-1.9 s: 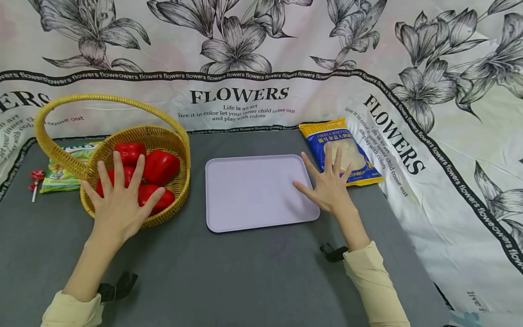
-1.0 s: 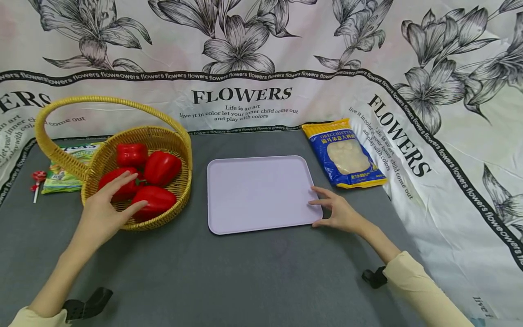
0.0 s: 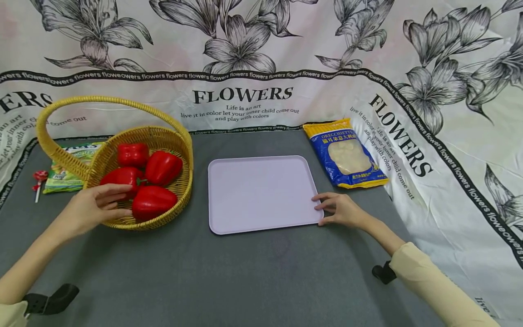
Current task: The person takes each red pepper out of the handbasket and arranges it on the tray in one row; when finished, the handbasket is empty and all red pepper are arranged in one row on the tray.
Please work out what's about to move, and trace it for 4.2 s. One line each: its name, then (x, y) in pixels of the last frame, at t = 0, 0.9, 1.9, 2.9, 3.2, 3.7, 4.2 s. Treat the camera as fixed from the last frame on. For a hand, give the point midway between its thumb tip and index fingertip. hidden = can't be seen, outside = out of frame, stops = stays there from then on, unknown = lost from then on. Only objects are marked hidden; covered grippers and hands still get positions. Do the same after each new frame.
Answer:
red bell pepper: (154, 202) (159, 199) (158, 196) (162, 191) stops
left hand: (137, 199) (156, 200) (162, 195) (175, 186) stops

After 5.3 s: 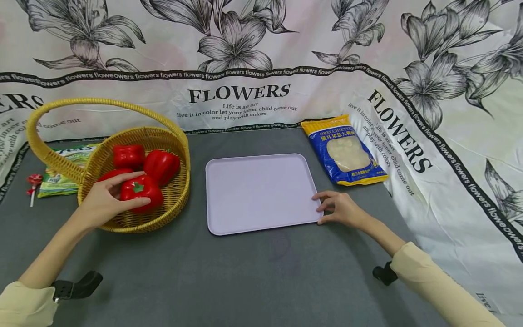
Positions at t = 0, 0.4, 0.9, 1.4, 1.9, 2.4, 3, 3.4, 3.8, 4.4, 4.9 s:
red bell pepper: (142, 193) (142, 191) (151, 189) (164, 190) (200, 185) (238, 173) (260, 170) (262, 168) stops
left hand: (151, 185) (152, 182) (161, 180) (174, 180) (212, 180) (248, 165) (271, 165) (273, 163) (273, 165) (271, 165) (267, 165)

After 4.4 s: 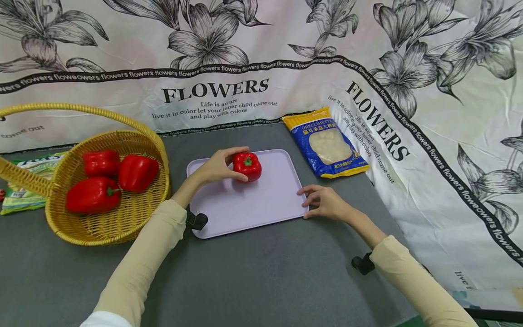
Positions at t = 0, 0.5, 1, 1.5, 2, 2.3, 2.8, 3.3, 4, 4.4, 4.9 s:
red bell pepper: (247, 166) (246, 166) (249, 164) (258, 157) (263, 155) (266, 156) (273, 151) (278, 155) (282, 155) (283, 155) (285, 151)
left hand: (252, 162) (249, 162) (250, 160) (260, 152) (265, 150) (269, 150) (276, 146) (281, 150) (284, 150) (284, 152) (285, 146)

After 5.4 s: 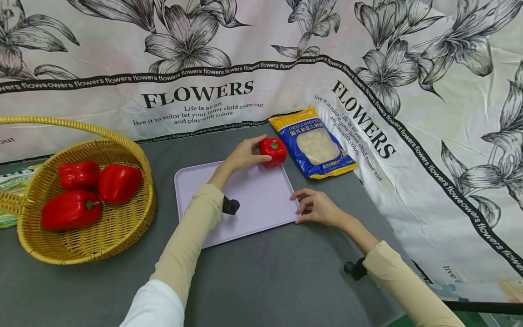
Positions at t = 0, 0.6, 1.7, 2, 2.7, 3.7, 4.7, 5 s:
red bell pepper: (119, 183) (119, 183) (119, 183) (119, 183) (119, 183) (120, 182) (132, 197) (131, 196)
left hand: (273, 147) (266, 146) (219, 163) (198, 177) (133, 187) (126, 169) (129, 183) (126, 177)

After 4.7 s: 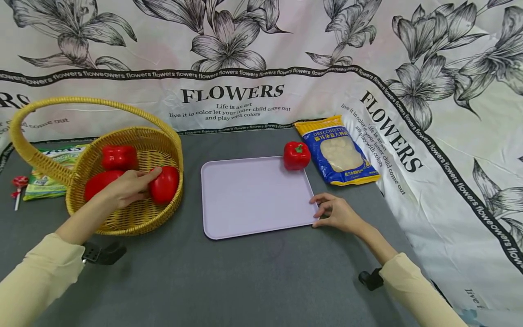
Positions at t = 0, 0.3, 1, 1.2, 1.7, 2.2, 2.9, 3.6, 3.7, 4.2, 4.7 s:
red bell pepper: (164, 184) (164, 184) (160, 187) (160, 187) (157, 195) (154, 196) (150, 189) (147, 192) (147, 191) (149, 187) (153, 183)
left hand: (164, 172) (162, 166) (166, 179) (171, 179) (165, 192) (163, 194) (159, 185) (155, 186) (155, 185) (155, 180) (159, 175)

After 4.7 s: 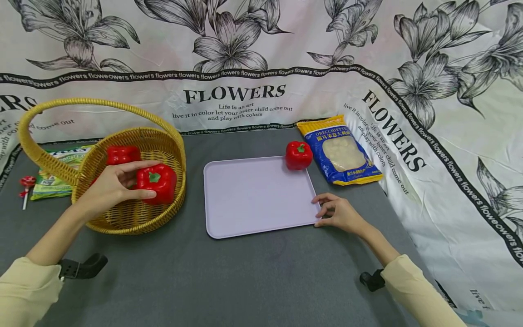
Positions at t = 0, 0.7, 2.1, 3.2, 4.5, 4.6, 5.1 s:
red bell pepper: (156, 183) (164, 176) (213, 169) (248, 163) (263, 158) stops
left hand: (162, 176) (168, 169) (218, 160) (256, 155) (271, 150) (272, 150) (269, 155)

